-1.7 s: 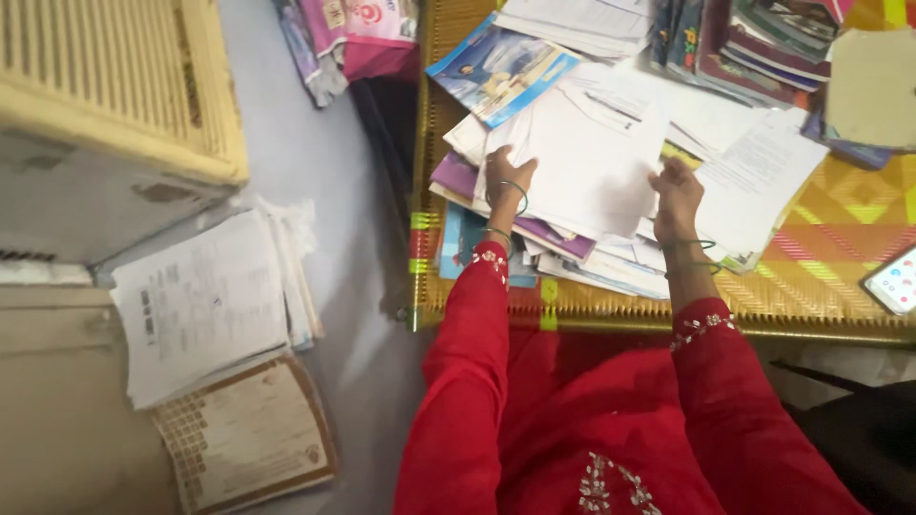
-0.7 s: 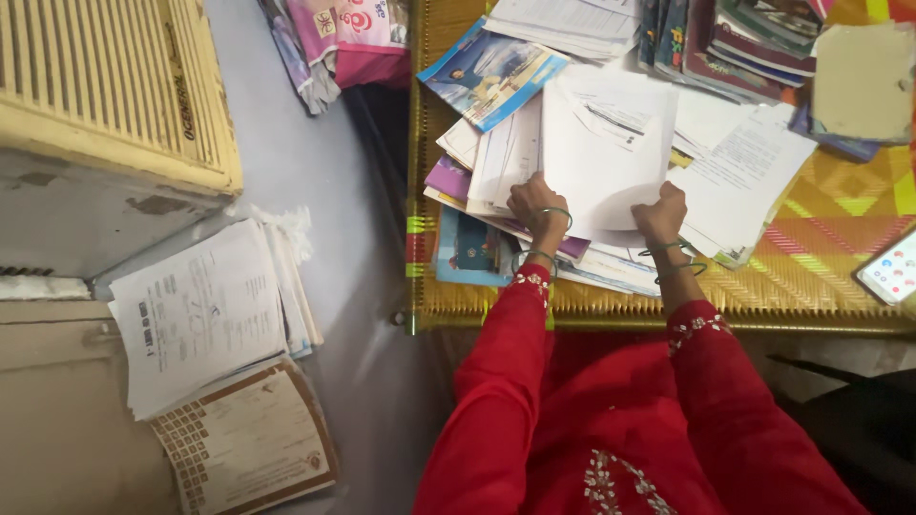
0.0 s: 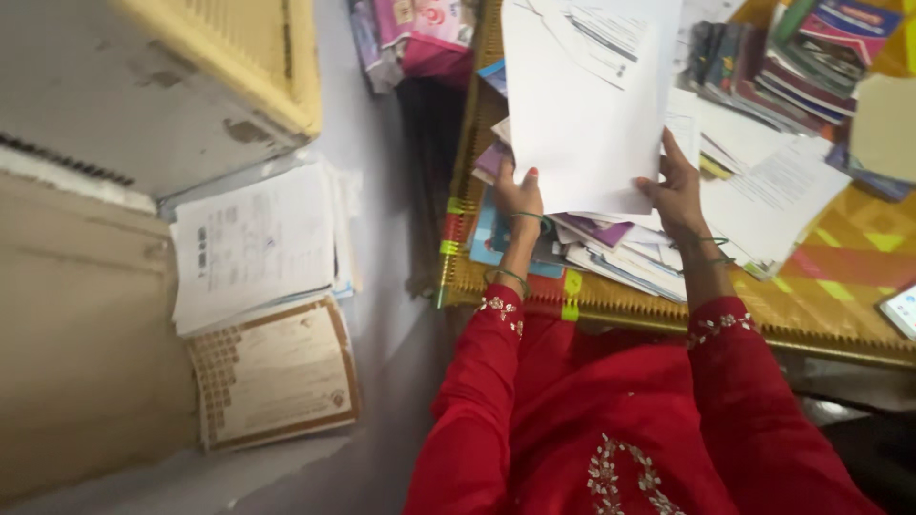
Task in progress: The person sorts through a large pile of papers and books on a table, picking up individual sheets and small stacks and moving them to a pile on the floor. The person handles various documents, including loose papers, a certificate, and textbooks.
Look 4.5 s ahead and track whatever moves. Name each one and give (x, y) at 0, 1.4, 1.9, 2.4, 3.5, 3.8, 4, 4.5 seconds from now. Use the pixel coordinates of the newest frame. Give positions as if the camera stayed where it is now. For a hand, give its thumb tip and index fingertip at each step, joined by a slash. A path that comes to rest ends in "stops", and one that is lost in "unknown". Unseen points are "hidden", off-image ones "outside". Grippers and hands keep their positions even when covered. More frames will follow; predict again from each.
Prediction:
blank white paper stack with torn top sheet: (590, 94) (241, 251) (249, 255) stops
handwritten papers with blue border: hidden (624, 167) (624, 167) (624, 167) (627, 182) (650, 166) (674, 150) (598, 104)
left hand: (535, 170)/(520, 156) (302, 274)/(263, 315) (282, 227)/(277, 189) (456, 131)/(482, 89) (584, 190)/(569, 181) (597, 198)/(590, 179) (604, 191)/(595, 173) (533, 161)/(523, 152)
right hand: (637, 182)/(662, 125) (323, 233)/(322, 199) (417, 163)/(420, 129) (700, 132)/(691, 105) (665, 216)/(680, 203) (673, 219)/(693, 206) (684, 206)/(703, 196) (648, 155)/(650, 147)

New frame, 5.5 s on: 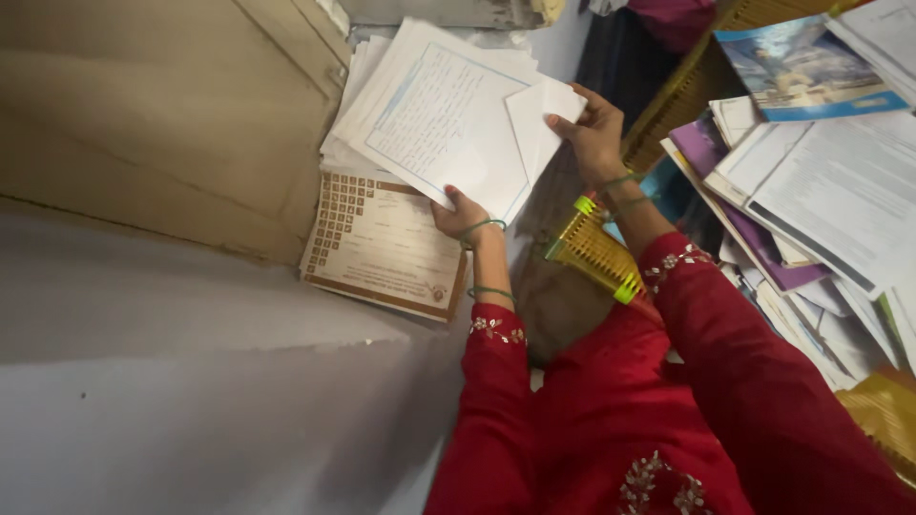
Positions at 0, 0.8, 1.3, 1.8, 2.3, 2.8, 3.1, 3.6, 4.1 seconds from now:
printed papers with dark stripe: (847, 200) (847, 200) (847, 200) (847, 200) (842, 208) (863, 213) outside (839, 64) (527, 73)
left hand: (451, 187)/(444, 186) (448, 151)/(394, 178) (526, 93)/(556, 40) (781, 81)/(857, 55) (812, 215)/(795, 168) (806, 221)/(805, 193) (839, 219)/(846, 190) (746, 143)/(735, 115) (518, 172)/(504, 161)
right hand: (551, 117)/(564, 87) (520, 124)/(556, 80) (781, 95)/(775, 49) outside outside (900, 295)/outside outside outside (657, 120)/(655, 112)

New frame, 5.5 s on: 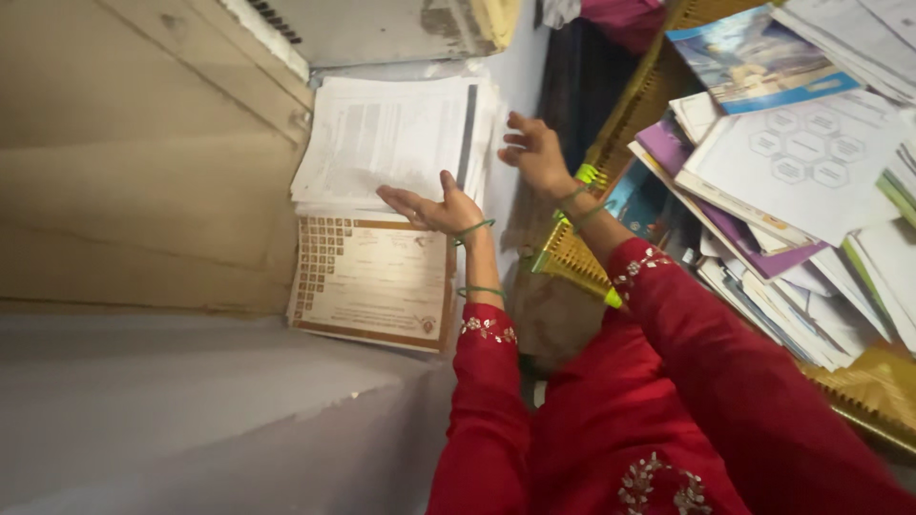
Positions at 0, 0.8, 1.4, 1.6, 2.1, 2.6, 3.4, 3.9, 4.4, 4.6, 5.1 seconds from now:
papers with hexagon diagram: (804, 152) (804, 152) (814, 161) (821, 171) (840, 185) outside (580, 49) (393, 148) (386, 140) (399, 141) (399, 141)
left hand: (444, 171)/(381, 188) (748, 124)/(742, 123) (752, 202)/(714, 165) (763, 203)/(737, 186) (778, 221)/(758, 193) (846, 179)/(845, 152) (534, 160)/(511, 145) (424, 217)/(400, 219) (442, 185)/(385, 213) (432, 180)/(375, 209) (447, 150)/(446, 116)
right hand: (507, 151)/(508, 117) outside (846, 237)/(868, 230) (850, 245)/(853, 241) (878, 253)/(904, 247) outside (672, 128)/(675, 127) (493, 153)/(494, 124) (467, 155)/(476, 122) (466, 157)/(483, 120) (612, 89)/(602, 62)

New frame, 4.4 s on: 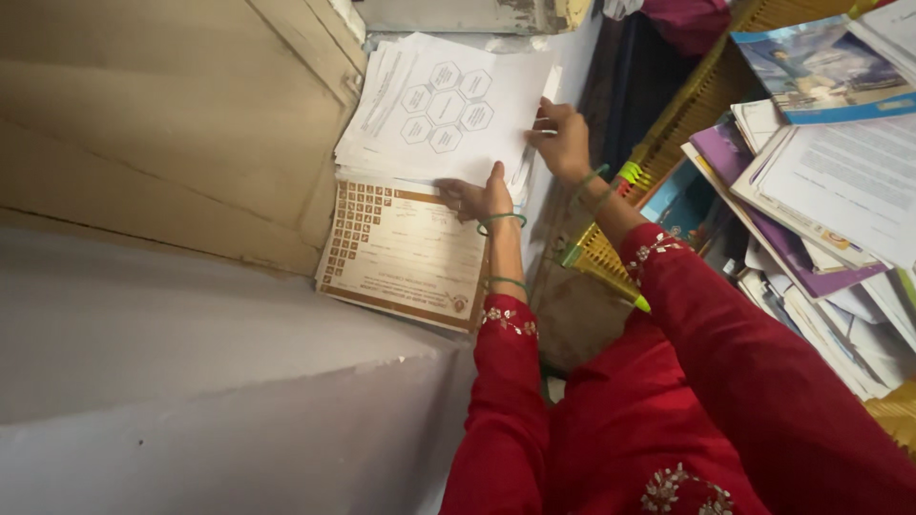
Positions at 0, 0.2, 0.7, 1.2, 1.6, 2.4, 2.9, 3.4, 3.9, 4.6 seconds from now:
papers with typed paragraphs: (854, 180) (854, 180) (854, 180) (854, 180) (833, 186) (853, 204) outside (899, 63) (542, 67) (459, 113)
left hand: (498, 163)/(435, 185) (491, 155)/(427, 178) (525, 122)/(525, 87) (742, 101)/(774, 61) (794, 196)/(777, 173) (795, 229)/(786, 214) (862, 233)/(863, 207) (773, 146)/(772, 121) (530, 197)/(515, 184) (503, 180)/(450, 186)
right hand: (529, 134)/(543, 100) (528, 136)/(552, 99) (721, 75)/(710, 45) outside outside outside outside outside (669, 114)/(665, 98) (540, 121)/(563, 82)

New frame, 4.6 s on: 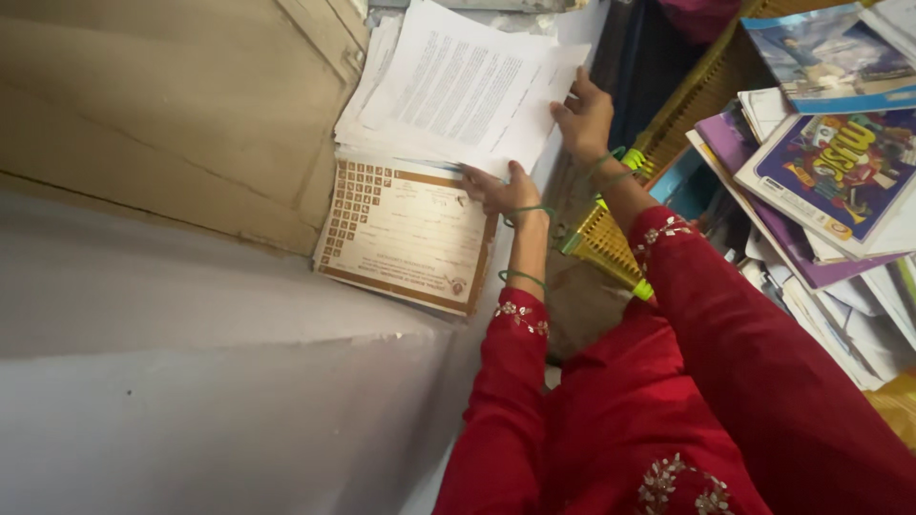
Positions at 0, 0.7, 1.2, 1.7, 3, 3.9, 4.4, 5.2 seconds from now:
papers with typed paragraphs: (469, 93) (491, 103) (491, 103) (491, 103) (491, 103) hidden hidden hidden
purple Music notebook: (837, 164) (837, 164) (837, 164) (868, 185) outside (483, 98) (456, 92) (450, 108)
left hand: (513, 164)/(458, 169) (580, 109)/(575, 72) (790, 104)/(802, 81) (778, 191)/(759, 166) (811, 171)/(814, 152) (476, 171)/(482, 165) (486, 151)/(440, 164) (547, 74)/(575, 26)
right hand: (553, 104)/(577, 64) (703, 86)/(722, 49) outside (897, 258)/(910, 254) outside (587, 104)/(612, 57) (537, 107)/(573, 58) (744, 79)/(757, 36)

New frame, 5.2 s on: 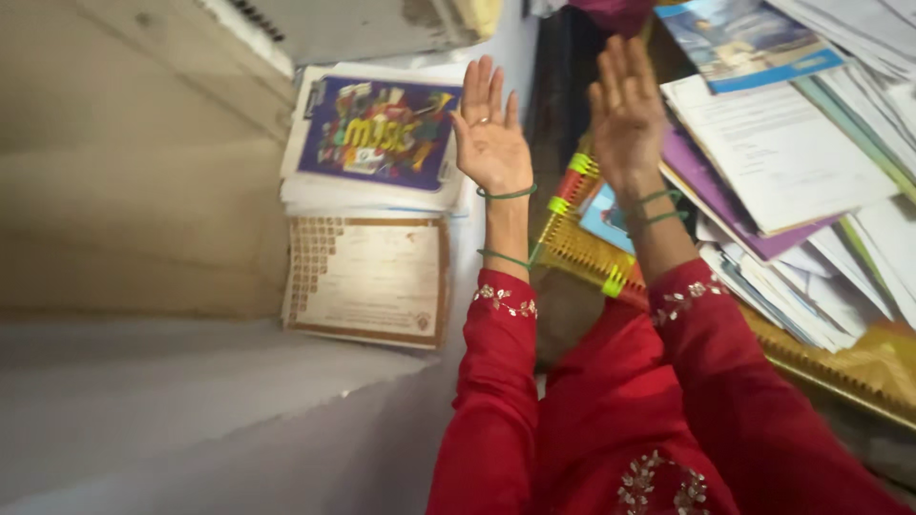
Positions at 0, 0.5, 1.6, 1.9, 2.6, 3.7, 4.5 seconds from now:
white typed certificate papers: (773, 147) (773, 147) (744, 196) (743, 189) (816, 175) (407, 178) (360, 287)
left hand: (448, 110)/(467, 62) (669, 79)/(710, 49) (696, 234)/(685, 227) (703, 215)/(678, 210) (730, 212)/(730, 189) (433, 254)/(389, 248) (402, 237)/(354, 248)
right hand: (630, 83)/(636, 41) outside (798, 230)/(838, 212) (779, 234)/(833, 220) (811, 221)/(841, 206) (512, 155)/(505, 143) (460, 207)/(447, 193)

